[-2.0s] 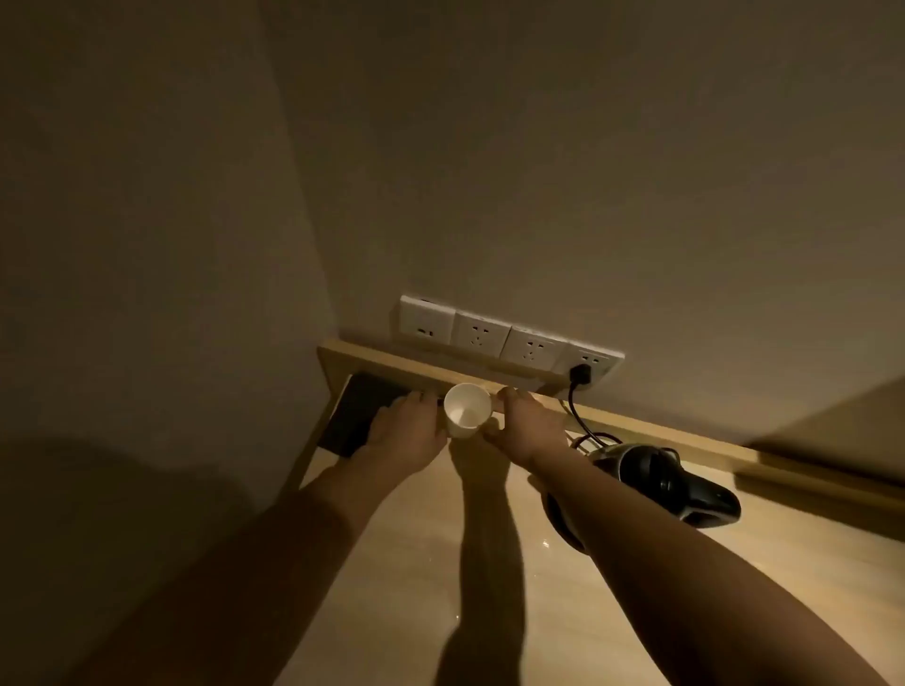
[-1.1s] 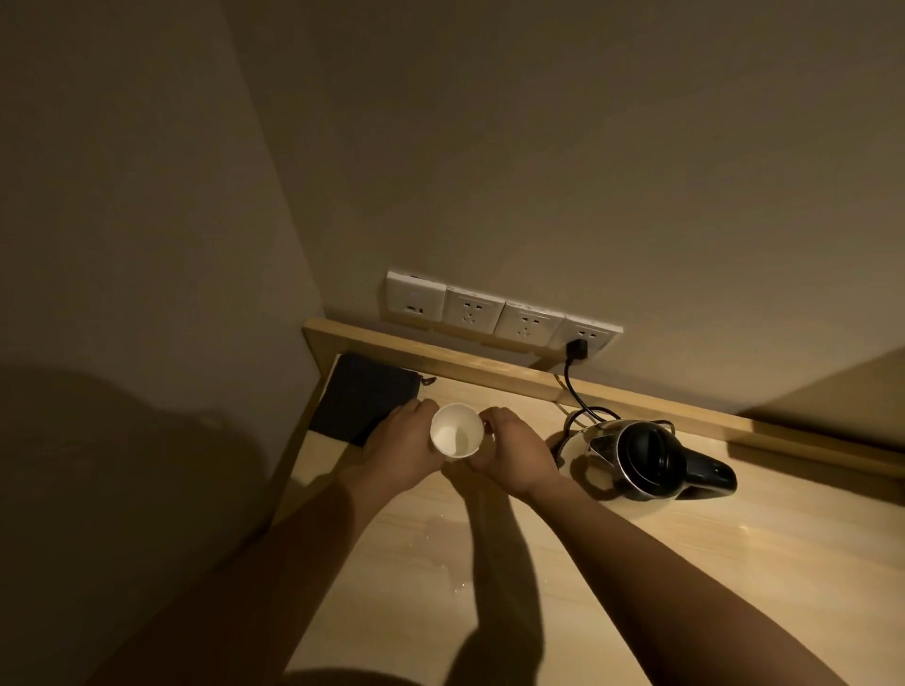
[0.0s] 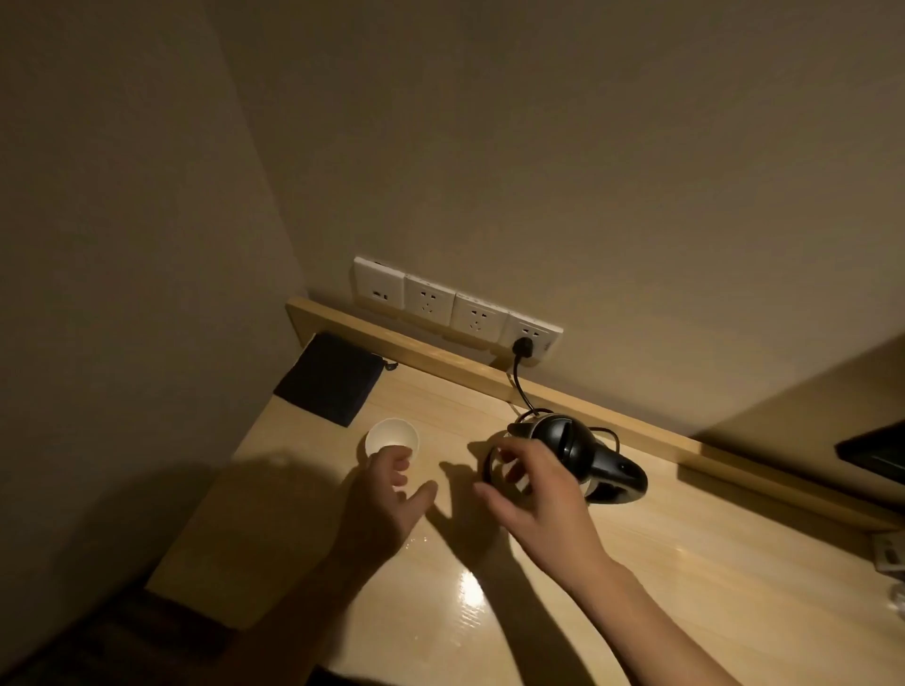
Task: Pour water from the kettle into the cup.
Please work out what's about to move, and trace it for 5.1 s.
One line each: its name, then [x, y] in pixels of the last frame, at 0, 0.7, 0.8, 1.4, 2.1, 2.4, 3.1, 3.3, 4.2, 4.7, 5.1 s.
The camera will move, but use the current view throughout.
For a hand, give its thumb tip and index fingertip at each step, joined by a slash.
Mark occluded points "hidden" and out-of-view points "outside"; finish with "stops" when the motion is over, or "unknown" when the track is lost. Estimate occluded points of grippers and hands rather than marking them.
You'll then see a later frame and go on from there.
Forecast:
steel electric kettle with black handle: [563, 458] [553, 460] [549, 459] [504, 462] [478, 461] [479, 462] [483, 469] [485, 471] stops
left hand: [433, 489]/[411, 453] [573, 499]/[535, 461] [567, 494]/[532, 458] [520, 494]/[485, 453] [478, 487]/[452, 457] [473, 484]/[454, 460] [470, 483]/[462, 473] [468, 479]/[460, 472] [465, 485]/[460, 477] stops
right hand: [476, 489]/[488, 444] [588, 486]/[588, 438] [584, 482]/[586, 438] [534, 474]/[532, 426] [477, 454]/[480, 418] [472, 451]/[478, 415] [463, 448]/[471, 414] [460, 446]/[469, 415] [453, 444]/[467, 419] stops

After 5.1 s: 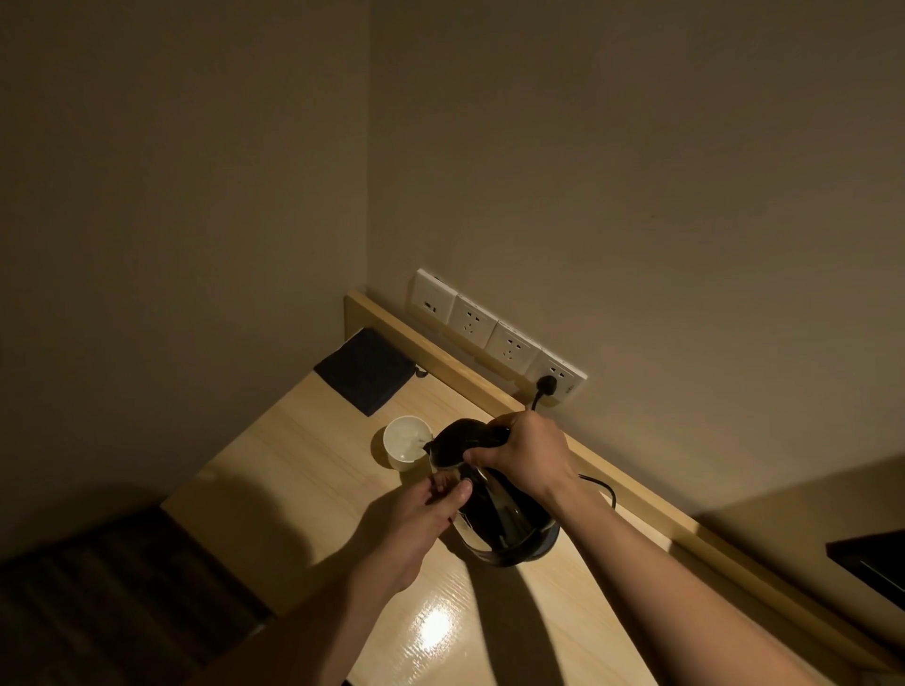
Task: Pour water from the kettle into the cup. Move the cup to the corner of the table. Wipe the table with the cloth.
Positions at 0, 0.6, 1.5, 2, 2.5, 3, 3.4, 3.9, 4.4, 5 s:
white paper cup: [407, 441] [407, 441] [407, 441] [407, 441] [408, 440] [412, 436] [438, 395] [441, 383] stops
steel electric kettle with black handle: [486, 491] [520, 473] [553, 499] [562, 502] stops
left hand: [471, 488]/[468, 479] [523, 508]/[509, 471] [567, 535]/[541, 501] [484, 498]/[450, 439] [387, 464]/[399, 414] [399, 453]/[409, 416] [426, 410]/[435, 380] [428, 395]/[439, 367] [388, 388]/[399, 358] [385, 389]/[397, 358]
right hand: [466, 448]/[486, 430] [544, 489]/[558, 454] [586, 526]/[599, 486] [531, 506]/[532, 469] [401, 468]/[433, 431] [398, 450]/[427, 425] [431, 412]/[456, 390] [435, 401]/[459, 379] [385, 468]/[447, 452] [344, 555]/[431, 528]

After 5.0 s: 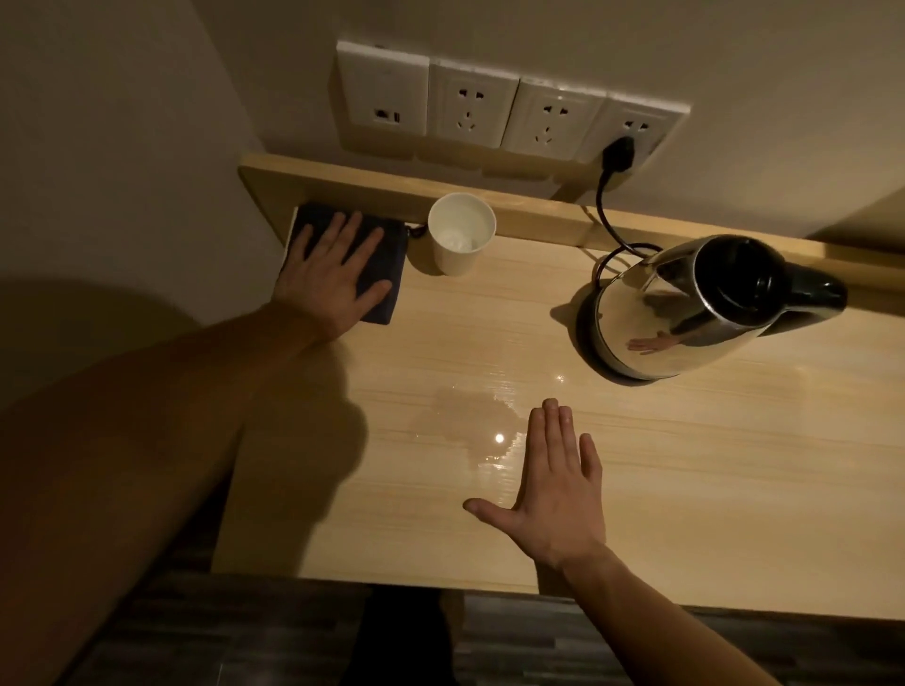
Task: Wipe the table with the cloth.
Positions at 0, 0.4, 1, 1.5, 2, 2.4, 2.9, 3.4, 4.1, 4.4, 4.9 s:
dark blue-gray cloth: [348, 262] [347, 260] [337, 302] [325, 405] [312, 482] [365, 539] [440, 307] [436, 326] [436, 325] [442, 360] [439, 477]
left hand: [388, 276]/[374, 225] [393, 279]/[374, 216] [384, 323]/[364, 265] [373, 433]/[347, 367] [359, 501]/[335, 438] [358, 557]/[372, 529] [485, 327]/[472, 280] [368, 374]/[345, 322] stops
right hand: [468, 493]/[540, 408] [468, 491]/[541, 407] [467, 491]/[539, 407] [467, 497]/[541, 411] [468, 503]/[543, 413] [471, 496]/[544, 409] [472, 491]/[543, 408] [475, 480]/[538, 399] [402, 342]/[413, 286] [401, 382]/[415, 320] [398, 504]/[409, 431]

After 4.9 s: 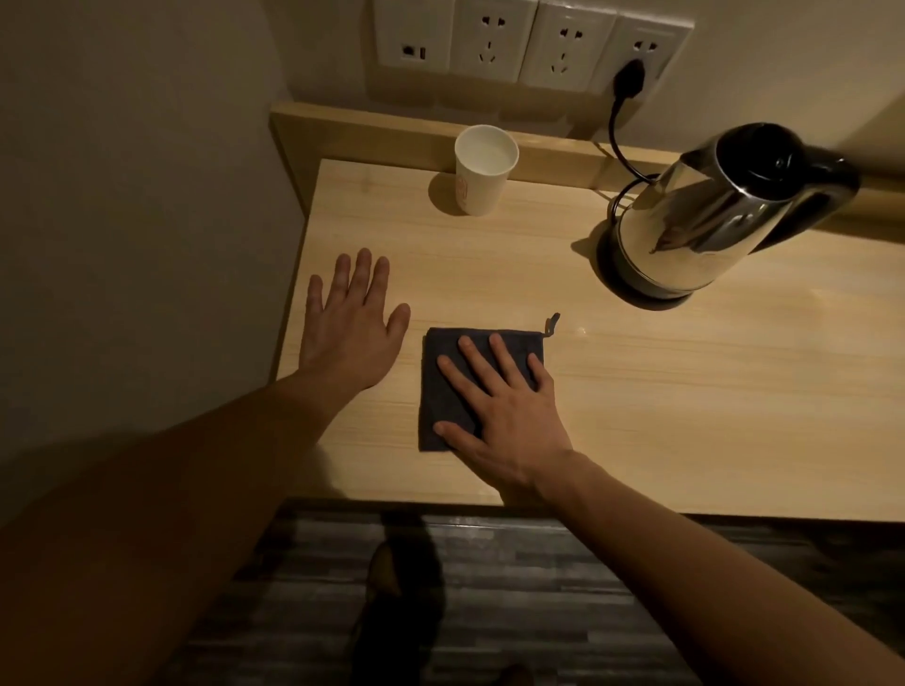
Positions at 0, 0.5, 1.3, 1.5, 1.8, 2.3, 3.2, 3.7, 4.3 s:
dark blue-gray cloth: [479, 390] [488, 472] [535, 242] [537, 243] [542, 281] [565, 412] [565, 286] [620, 359] [641, 501]
left hand: [400, 301]/[376, 256] [436, 344]/[415, 298] [459, 363]/[431, 315] [456, 365]/[429, 315] [457, 361]/[429, 311] [456, 362]/[428, 312] [523, 398]/[498, 346] stops
right hand: [440, 420]/[446, 352] [468, 498]/[459, 468] [506, 244]/[513, 215] [505, 264]/[513, 219] [514, 304]/[516, 258] [535, 450]/[529, 389] [562, 305]/[556, 276] [593, 389]/[583, 342] [629, 527]/[612, 488]

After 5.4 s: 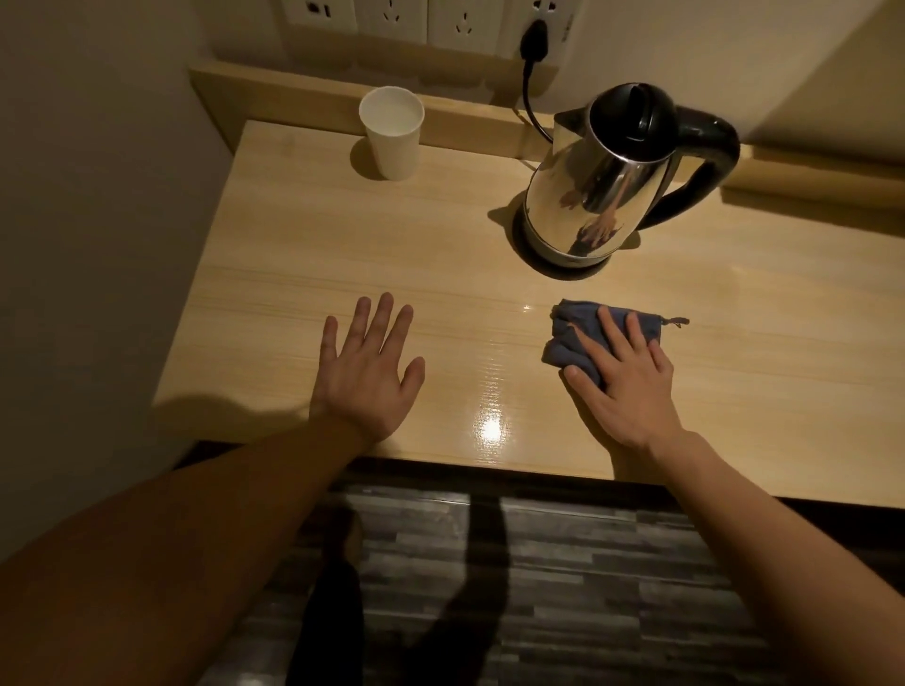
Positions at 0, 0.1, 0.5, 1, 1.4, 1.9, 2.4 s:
dark blue-gray cloth: [598, 338] [597, 355] [594, 417] [469, 516] [320, 383] [257, 242] [295, 170]
left hand: [417, 354]/[401, 301] [417, 354]/[401, 302] [417, 355]/[401, 303] [405, 372]/[408, 337] [296, 312]/[323, 335] [185, 181]/[201, 205] [251, 129]/[262, 145]
right hand: [574, 363]/[577, 324] [571, 381]/[575, 340] [569, 450]/[572, 403] [496, 476]/[472, 460] [296, 374]/[325, 335] [320, 227]/[303, 237] [325, 168]/[326, 162]

